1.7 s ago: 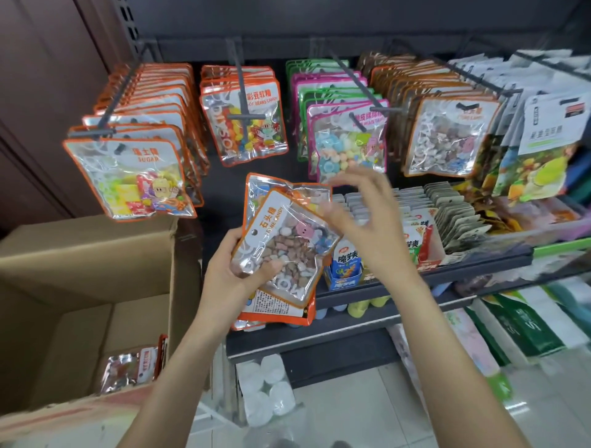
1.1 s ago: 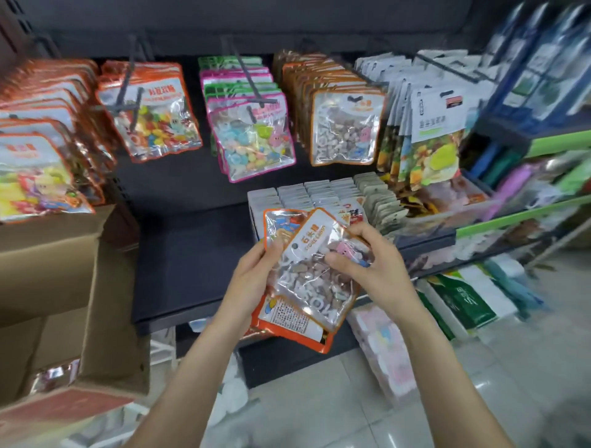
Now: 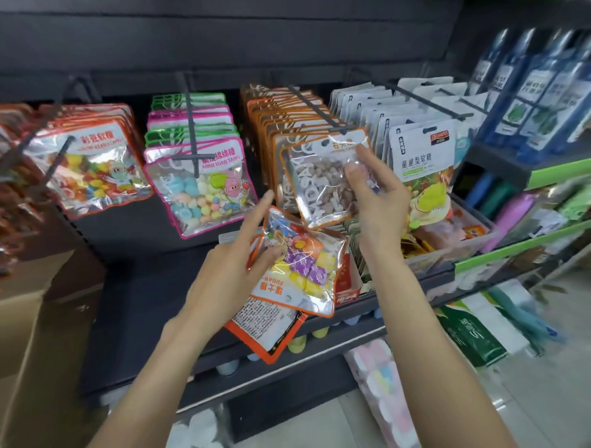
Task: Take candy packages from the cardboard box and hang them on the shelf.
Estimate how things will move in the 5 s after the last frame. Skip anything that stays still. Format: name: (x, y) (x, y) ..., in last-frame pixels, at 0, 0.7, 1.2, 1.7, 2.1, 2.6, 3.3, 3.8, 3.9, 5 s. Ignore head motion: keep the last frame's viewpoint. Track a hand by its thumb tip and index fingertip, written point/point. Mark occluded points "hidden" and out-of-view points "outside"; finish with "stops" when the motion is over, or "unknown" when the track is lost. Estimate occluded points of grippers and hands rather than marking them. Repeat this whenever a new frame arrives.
brown-edged stone candy packet: (328, 177) (317, 172) (323, 173) stops
orange-edged packet of yellow and purple Swiss candy: (297, 261) (289, 284) (289, 274) (263, 293) (215, 303) (15, 327) outside outside outside outside
orange-edged color bean candy packet: (265, 323) (258, 348) (273, 348) (219, 374) (109, 360) outside outside outside outside outside
orange-edged vitamin C gummy packet: hidden hidden hidden (179, 337) (61, 338) outside outside outside outside outside
left hand: (282, 246)/(270, 190) (270, 264)/(271, 225) (263, 260)/(262, 232) (213, 357)/(177, 298) (99, 356)/(67, 324) outside outside outside outside outside
right hand: (348, 164)/(362, 143) (329, 170)/(346, 154) (285, 301)/(319, 250) (264, 320)/(286, 300) (233, 300)/(239, 290) outside outside outside outside outside

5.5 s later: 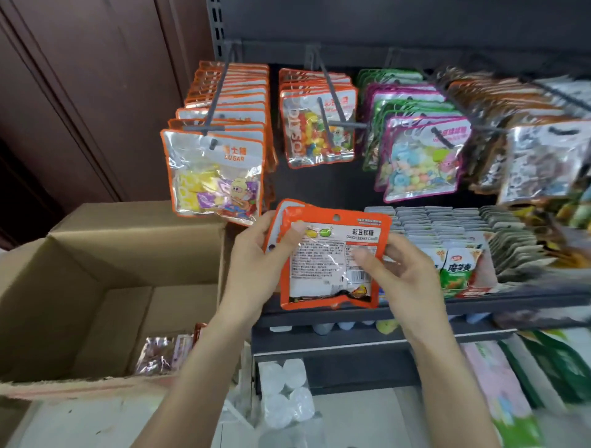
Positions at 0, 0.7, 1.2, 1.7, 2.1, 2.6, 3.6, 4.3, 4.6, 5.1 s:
orange-edged color bean candy packet: (332, 258) (386, 249) (393, 261) (396, 239) (377, 224) (378, 218) (333, 176) (322, 135) stops
orange-edged vitamin C gummy packet: (282, 220) (346, 245) (400, 194) (357, 188) (345, 173) (335, 158) (322, 133) hidden hidden hidden
left hand: (304, 224)/(306, 220) (380, 251)/(363, 219) (386, 224)/(375, 164) (313, 154)/(321, 179) (297, 147)/(302, 163) (291, 138)/(297, 148) (303, 203)/(306, 197) (306, 153)/(299, 155) (307, 190)/(308, 185) (111, 328)/(122, 321)
right hand: (352, 249)/(353, 237) (357, 273)/(358, 273) (401, 220)/(403, 221) (416, 212)/(408, 204) (388, 188)/(383, 173) (389, 182)/(388, 171) (350, 137)/(356, 131) (323, 146)/(334, 120) (327, 175)/(334, 141) (230, 314)/(218, 313)

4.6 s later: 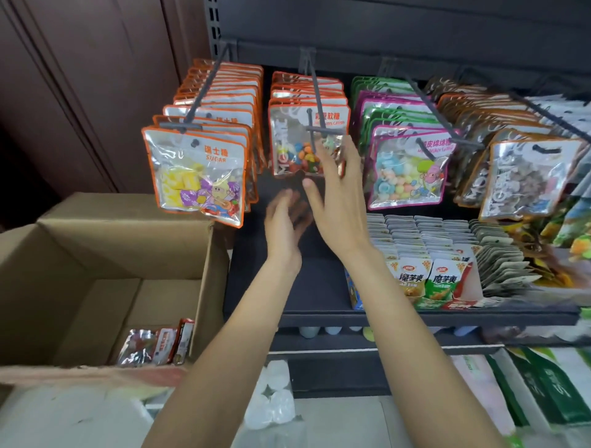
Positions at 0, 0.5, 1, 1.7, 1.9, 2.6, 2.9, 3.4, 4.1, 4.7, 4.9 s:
orange-edged color bean candy packet: (184, 341) (184, 341) (184, 341) (174, 335) (163, 288) (80, 303) (192, 378) (328, 427) (324, 294) (299, 186) (309, 194)
orange-edged vitamin C gummy packet: (139, 347) (139, 347) (139, 347) (145, 333) (127, 280) (42, 238) (98, 303) (207, 359) (236, 278) (212, 269) (213, 269)
orange-edged vitamin C gummy packet: (164, 345) (164, 345) (164, 345) (162, 335) (162, 270) (99, 254) (160, 324) (259, 367) (271, 285) (265, 281) (270, 283)
left hand: (292, 192)/(294, 187) (81, 318)/(95, 312) (118, 308)/(131, 291) (140, 334)/(154, 315) (128, 287)/(130, 276) (62, 262)/(76, 242) (146, 322)/(142, 298) (247, 363)/(251, 324) (294, 304)/(278, 271) (253, 282)/(250, 266) (257, 283)/(251, 265)
right hand: (311, 178)/(320, 145) (204, 311)/(191, 309) (170, 305)/(161, 300) (178, 325)/(184, 321) (178, 280)/(186, 273) (127, 290)/(144, 273) (238, 345)/(246, 342) (326, 417)/(319, 409) (358, 294)/(373, 251) (325, 191)/(334, 148) (332, 197)/(339, 156)

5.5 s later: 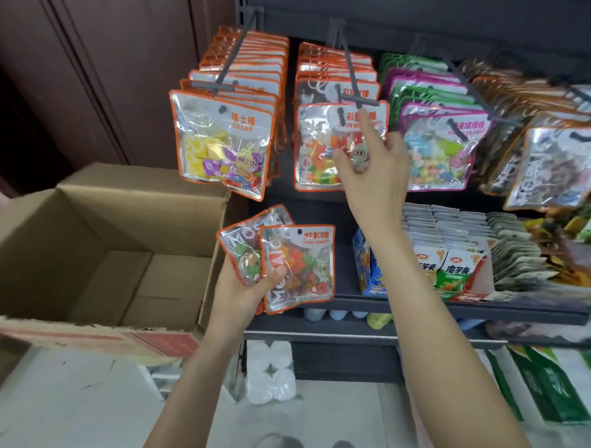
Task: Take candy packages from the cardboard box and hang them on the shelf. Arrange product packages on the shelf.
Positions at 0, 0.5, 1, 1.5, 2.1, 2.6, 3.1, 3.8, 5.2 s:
orange-edged color bean candy packet: (340, 146) (343, 111) (343, 111) (343, 111) (343, 111) (343, 111) hidden hidden hidden
orange-edged vitamin C gummy packet: (248, 246) (254, 245) (307, 236) (322, 195) (345, 181) (340, 150) (341, 114) (338, 103) hidden
orange-edged vitamin C gummy packet: (297, 266) (310, 261) (353, 275) (405, 276) (371, 241) (351, 207) (343, 184) (335, 164) (320, 139)
left hand: (287, 272)/(266, 242) (299, 268)/(275, 242) (322, 256)/(320, 242) (299, 187)/(297, 167) (313, 190)/(308, 146) (311, 158)/(308, 103) (338, 133)/(334, 104) (335, 167)/(315, 117) (455, 198)/(459, 188)
right hand: (340, 144)/(366, 105) (361, 220)/(379, 193) (373, 265)/(404, 218) (433, 265)/(458, 227) (383, 168)/(380, 195) (375, 134)/(382, 160) (374, 117)/(393, 97) (381, 117)/(380, 117) (498, 207)/(490, 192)

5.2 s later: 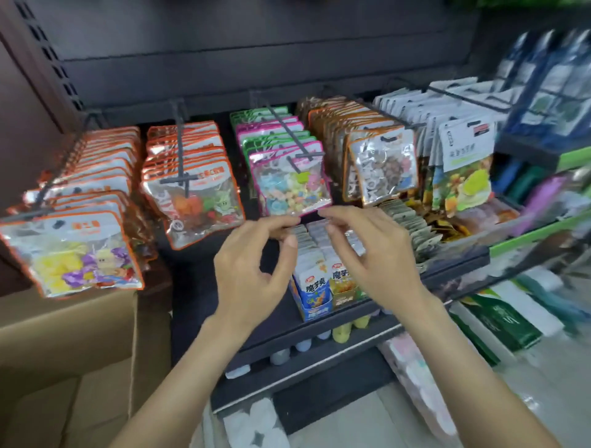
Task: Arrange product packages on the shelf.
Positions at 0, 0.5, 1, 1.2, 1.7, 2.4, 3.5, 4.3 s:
bunch of white star gummy packets: (459, 157) (459, 157) (459, 157) (459, 157) (418, 169) (418, 175) (430, 166) (423, 169)
left hand: (290, 231)/(295, 219) (488, 161)/(491, 137) (449, 88)/(443, 69) (433, 68)/(425, 53) (401, 92)/(378, 93) (397, 91)/(378, 84) (405, 93)/(390, 85) (392, 100)/(388, 90)
right hand: (332, 222)/(324, 211) (559, 177)/(552, 172) (505, 82)/(492, 72) (464, 77)/(452, 68) (416, 87)/(402, 84) (409, 94)/(402, 89) (424, 90)/(413, 87) (414, 84)/(401, 84)

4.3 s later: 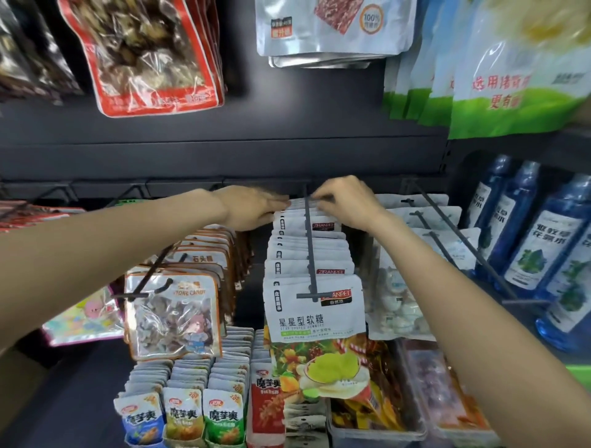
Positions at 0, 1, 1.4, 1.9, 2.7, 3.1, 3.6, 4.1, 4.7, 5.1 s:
bunch of white star gummy packets: (314, 309) (322, 315) (322, 311) (313, 305) (310, 289) (313, 290) (313, 295) (312, 294) (313, 296) (312, 309)
left hand: (278, 214)/(292, 199) (297, 226)/(299, 227) (295, 211)/(295, 210) (285, 233)/(289, 199) (312, 288)/(267, 236) (308, 290)/(271, 241) (281, 264)/(260, 232) (285, 190)/(285, 175) (287, 210)/(287, 197) (277, 200)/(291, 174)
right hand: (319, 198)/(309, 194) (320, 232)/(318, 229) (320, 217)/(321, 217) (367, 263)/(367, 221) (309, 308)/(345, 241) (311, 312)/(354, 238) (323, 291)/(358, 228) (337, 200)/(334, 180) (320, 211)/(321, 196) (318, 179)/(306, 166)

